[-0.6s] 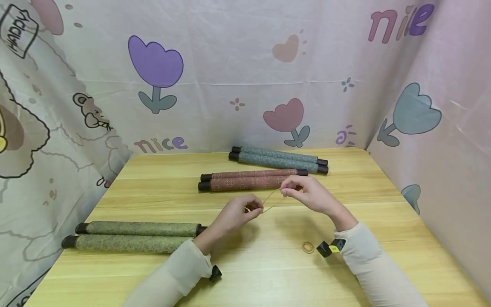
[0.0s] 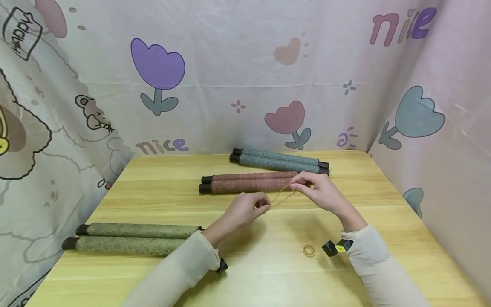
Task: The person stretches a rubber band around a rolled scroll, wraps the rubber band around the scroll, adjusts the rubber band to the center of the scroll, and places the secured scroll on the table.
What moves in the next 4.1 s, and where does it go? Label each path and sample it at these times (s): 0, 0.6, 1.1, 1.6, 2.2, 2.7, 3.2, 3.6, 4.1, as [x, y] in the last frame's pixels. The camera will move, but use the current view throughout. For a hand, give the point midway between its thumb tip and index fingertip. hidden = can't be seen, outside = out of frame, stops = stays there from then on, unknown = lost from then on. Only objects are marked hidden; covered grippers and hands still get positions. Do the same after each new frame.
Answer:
blue patterned scroll: [280, 161] [280, 161] [280, 161] [280, 161] [280, 159] [280, 160] [272, 160] [267, 158] [256, 160]
yellow rubber band: [282, 196] [295, 185] [308, 188] [312, 192] [314, 194] [312, 195] [311, 193] [310, 195] [306, 196]
left hand: [266, 209] [275, 194] [279, 173] [288, 162] [290, 162] [288, 164] [280, 163] [277, 160] [266, 162]
right hand: [287, 188] [301, 182] [308, 183] [310, 186] [311, 187] [310, 188] [309, 186] [306, 187] [303, 190]

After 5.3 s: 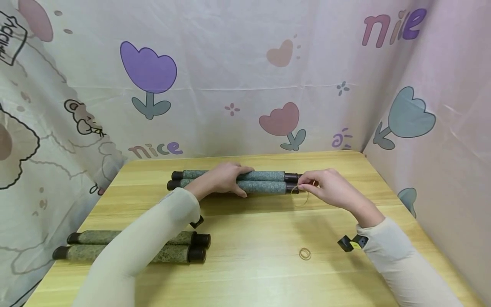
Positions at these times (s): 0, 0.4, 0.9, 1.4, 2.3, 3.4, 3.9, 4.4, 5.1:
blue patterned scroll: [234, 182] [230, 187] [230, 190] [233, 199] [233, 218] [216, 193] [218, 188] [219, 187] [220, 184]
yellow rubber band: [300, 194] [292, 189] [292, 188] [291, 196] [294, 205] [281, 189] [283, 180] [283, 177] [282, 169]
left hand: [246, 184] [242, 188] [239, 192] [243, 202] [245, 224] [232, 193] [229, 189] [229, 188] [227, 185]
right hand: [295, 188] [291, 180] [287, 177] [282, 179] [287, 161] [282, 175] [285, 172] [286, 172] [288, 177]

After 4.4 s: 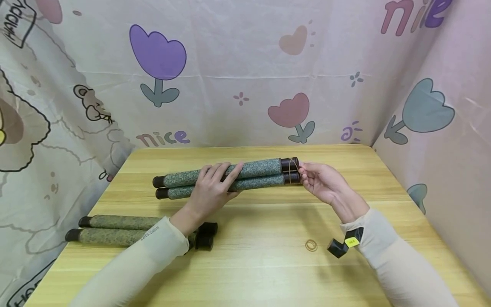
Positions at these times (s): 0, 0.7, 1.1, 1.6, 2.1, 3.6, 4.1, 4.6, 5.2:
blue patterned scroll: [228, 178] [229, 175] [226, 173] [226, 172] [227, 172] [226, 186] [226, 193] [231, 195] [233, 198]
yellow rubber band: [292, 170] [292, 162] [289, 159] [290, 160] [291, 162] [287, 173] [287, 180] stops
left hand: [237, 180] [236, 177] [233, 174] [234, 173] [237, 173] [239, 185] [239, 191] [245, 193] [248, 195]
right hand: [295, 165] [298, 170] [299, 174] [297, 178] [294, 179] [300, 172] [298, 174] [290, 181] [289, 184]

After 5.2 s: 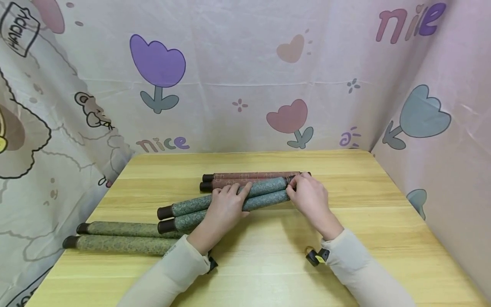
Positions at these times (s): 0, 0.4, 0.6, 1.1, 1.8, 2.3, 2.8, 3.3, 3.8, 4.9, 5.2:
blue patterned scroll: [232, 203] [231, 201] [232, 203] [229, 204] [235, 187] [233, 187] [233, 192] [224, 200] [225, 206] [238, 210] [241, 209]
yellow rubber band: [288, 186] [289, 186] [288, 183] [284, 177] [279, 169] [274, 169] [279, 175] [276, 187] [274, 196] [287, 205] [291, 204]
left hand: [246, 200] [246, 199] [248, 201] [251, 198] [244, 184] [243, 184] [244, 190] [239, 198] [240, 203] [252, 211] [245, 210]
right hand: [287, 189] [288, 178] [285, 176] [272, 180] [281, 186] [270, 187] [275, 188] [281, 188] [281, 194] [277, 208] [281, 207]

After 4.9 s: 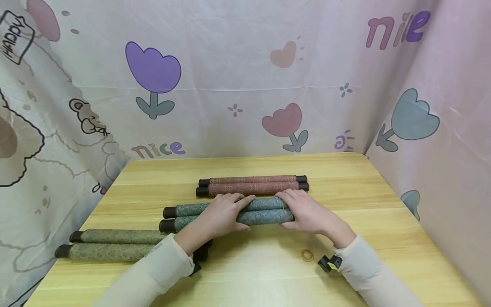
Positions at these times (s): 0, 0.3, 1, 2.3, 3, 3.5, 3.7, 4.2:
blue patterned scroll: [235, 214] [238, 213] [245, 212] [248, 208] [247, 210] [245, 212] [248, 214] [245, 208]
yellow rubber band: [283, 207] [287, 206] [291, 208] [298, 204] [295, 207] [294, 211] [297, 213] [294, 205]
left hand: [248, 214] [242, 213] [247, 213] [227, 213] [226, 215] [224, 216] [226, 218] [223, 213]
right hand: [273, 211] [277, 210] [277, 210] [292, 208] [290, 210] [284, 215] [283, 217] [294, 207]

